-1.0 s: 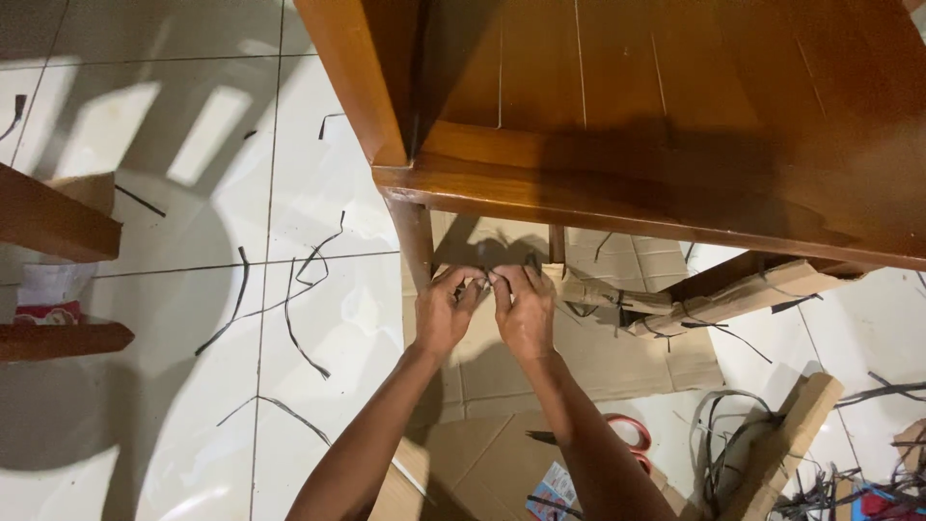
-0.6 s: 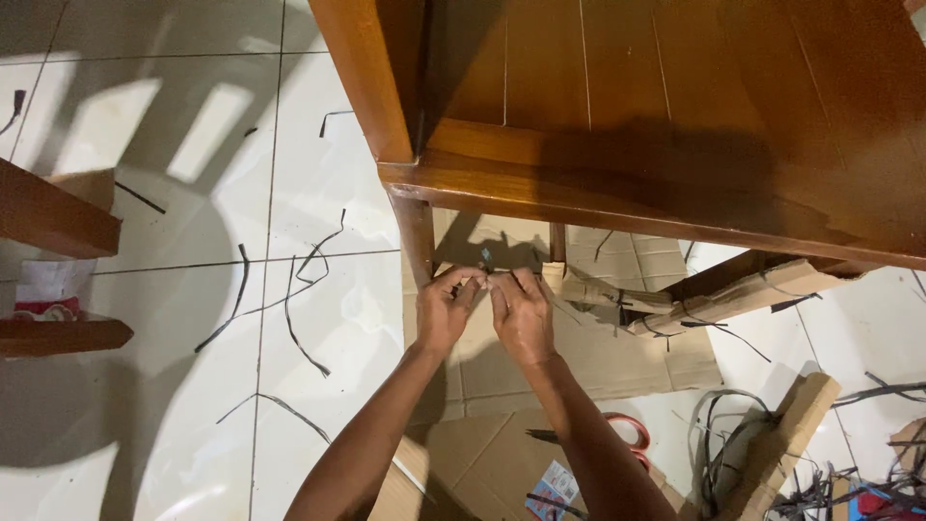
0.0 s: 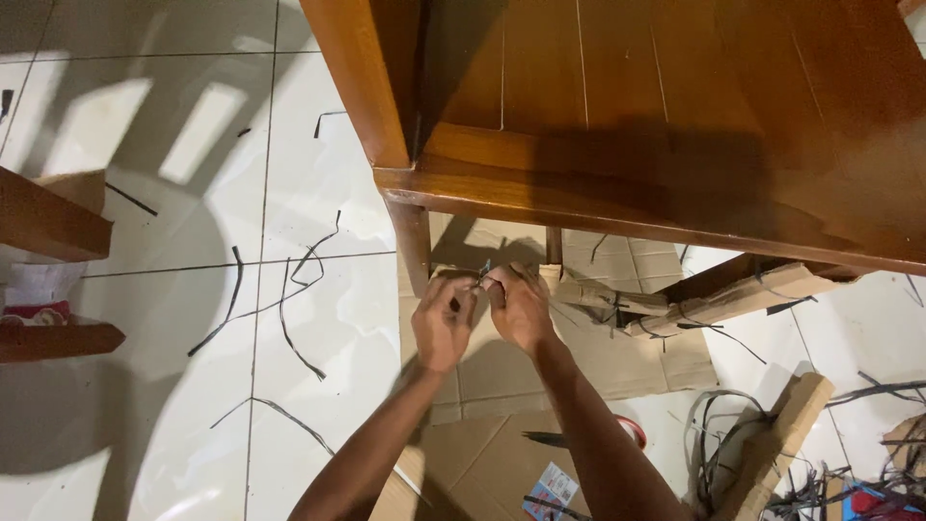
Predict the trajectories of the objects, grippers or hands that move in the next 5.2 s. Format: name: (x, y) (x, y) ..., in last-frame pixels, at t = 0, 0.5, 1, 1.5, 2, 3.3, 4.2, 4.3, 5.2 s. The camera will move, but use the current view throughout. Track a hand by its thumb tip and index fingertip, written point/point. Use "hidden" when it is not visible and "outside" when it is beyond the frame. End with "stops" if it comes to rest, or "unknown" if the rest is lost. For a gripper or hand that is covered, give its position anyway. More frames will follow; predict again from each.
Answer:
black plastic tying string: (485, 276) (486, 276) (485, 277) (488, 291) (491, 303) (481, 302) stops
left hand: (474, 288)/(473, 280) (480, 290)/(483, 288) (481, 290)/(476, 293) (476, 286)/(477, 282) (475, 285)/(474, 281) (480, 313)/(482, 320) (506, 287)/(506, 297) (507, 286)/(506, 298) (483, 314)/(490, 315)
right hand: (490, 284)/(488, 287) (491, 286)/(490, 288) (493, 286)/(489, 289) (497, 303)/(494, 302) (502, 323)/(499, 324) (469, 397)/(463, 391) (528, 391)/(528, 369) (542, 396)/(542, 369) (607, 469)/(605, 437)

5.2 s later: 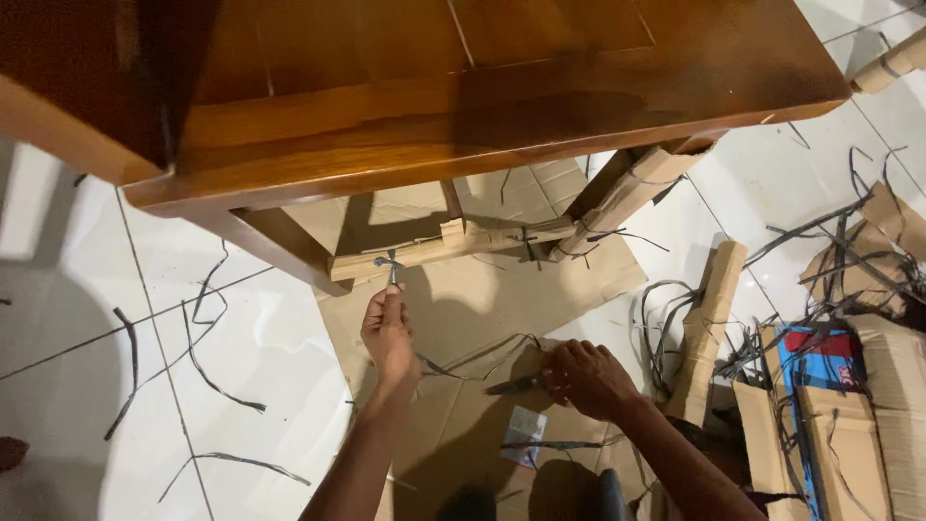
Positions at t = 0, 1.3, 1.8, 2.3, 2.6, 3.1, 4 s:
red-handled scissors: (547, 381) (447, 320) (430, 315) (435, 321) (453, 352) (487, 385) (503, 375)
black plastic tying string: (392, 278) (388, 286) (385, 283) (380, 303) (376, 321) (460, 335) (616, 357)
left hand: (396, 289)/(404, 288) (384, 298)/(387, 294) (381, 301)/(385, 297) (379, 307)/(382, 304) (379, 326)/(387, 328) (464, 339)/(467, 335) (617, 353)/(619, 353)
right hand: (566, 390)/(557, 362) (444, 338)/(447, 331) (422, 326)/(431, 322) (436, 335)/(440, 334) (460, 363)/(464, 352) (485, 370)/(467, 346) (762, 420)/(750, 411)

